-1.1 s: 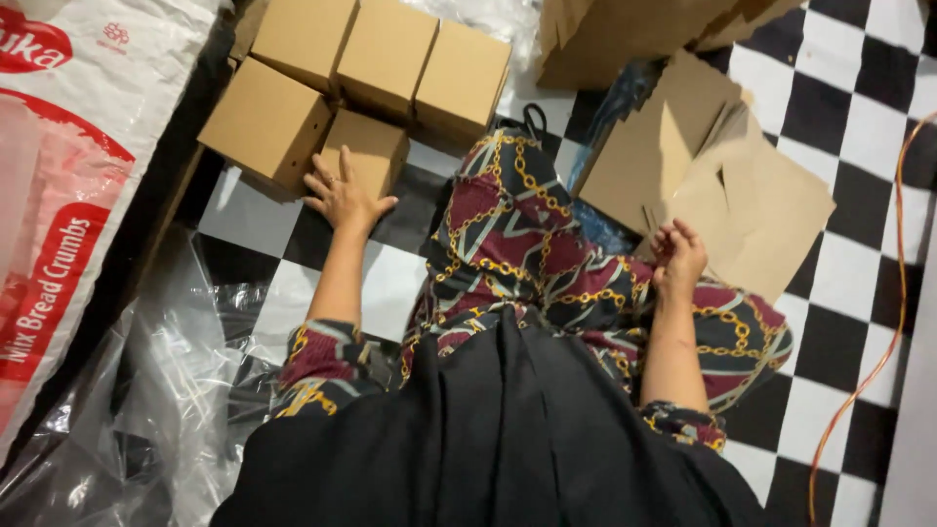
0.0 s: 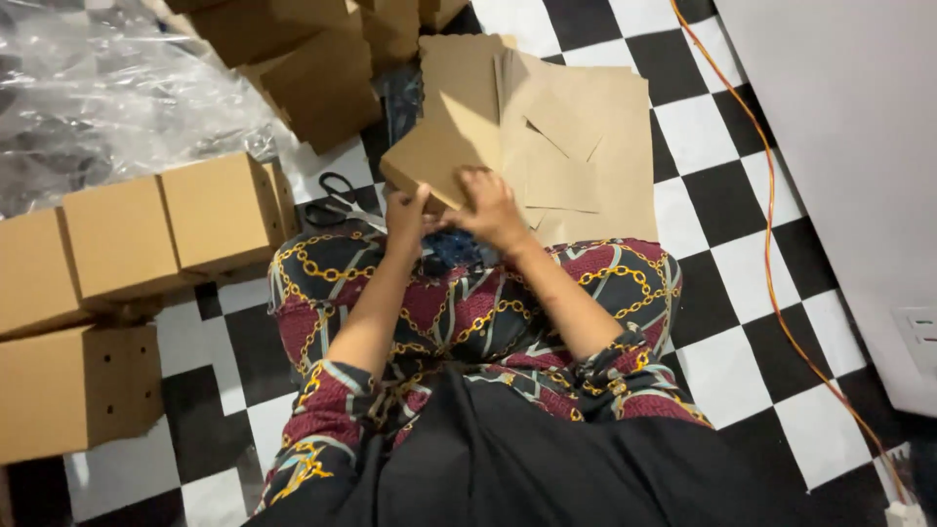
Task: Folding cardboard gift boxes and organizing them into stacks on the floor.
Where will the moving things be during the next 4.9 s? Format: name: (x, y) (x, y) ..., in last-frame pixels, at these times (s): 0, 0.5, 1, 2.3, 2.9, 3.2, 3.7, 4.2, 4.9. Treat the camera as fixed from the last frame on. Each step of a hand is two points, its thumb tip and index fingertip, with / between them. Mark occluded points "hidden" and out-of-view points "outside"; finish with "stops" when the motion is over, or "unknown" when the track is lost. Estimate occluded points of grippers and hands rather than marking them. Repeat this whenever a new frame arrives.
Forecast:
brown cardboard box with hinged lid: (436, 164) (449, 140) (449, 140) (450, 145) (450, 145) (450, 145) (450, 145) (450, 145) (461, 154)
small brown paper liner sheet: hidden hidden hidden (532, 182) (526, 189) (537, 183) (459, 176) (481, 147) (467, 194)
small brown paper liner sheet: hidden hidden hidden hidden hidden (547, 184) (577, 182) (561, 194) (561, 194)
left hand: (431, 188)/(416, 192) (440, 228)/(438, 227) (457, 233)/(453, 229) (529, 198)/(531, 198) (545, 194)/(545, 199) (546, 195)/(543, 204) (425, 181)/(424, 190) (419, 150)/(411, 150) (434, 185)/(439, 188)
right hand: (455, 206)/(461, 171) (510, 109)/(506, 72) (520, 109)/(518, 97) (548, 207)/(548, 199) (541, 207)/(548, 196) (538, 216)/(544, 199) (593, 210)/(596, 185) (512, 155)/(522, 142) (489, 183)/(493, 187)

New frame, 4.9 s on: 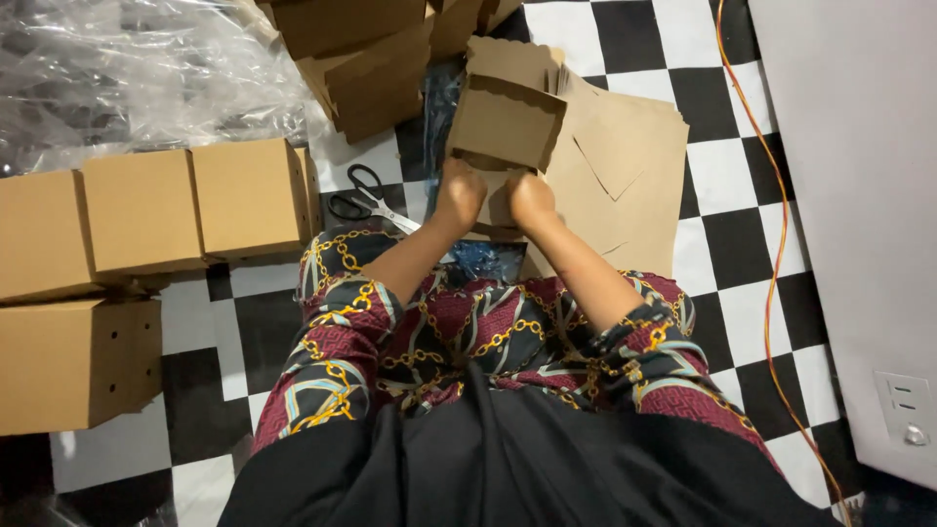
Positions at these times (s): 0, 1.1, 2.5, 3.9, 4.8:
brown cardboard box with hinged lid: (498, 158) (502, 163) (495, 220) (490, 185) outside
left hand: (465, 185)/(469, 189) (452, 195)/(449, 166) (448, 203)/(440, 177) (423, 210)/(404, 177) (449, 252)/(451, 240)
right hand: (517, 189)/(520, 194) (470, 206)/(472, 201) (528, 209)/(533, 187) (540, 201)/(547, 168) outside

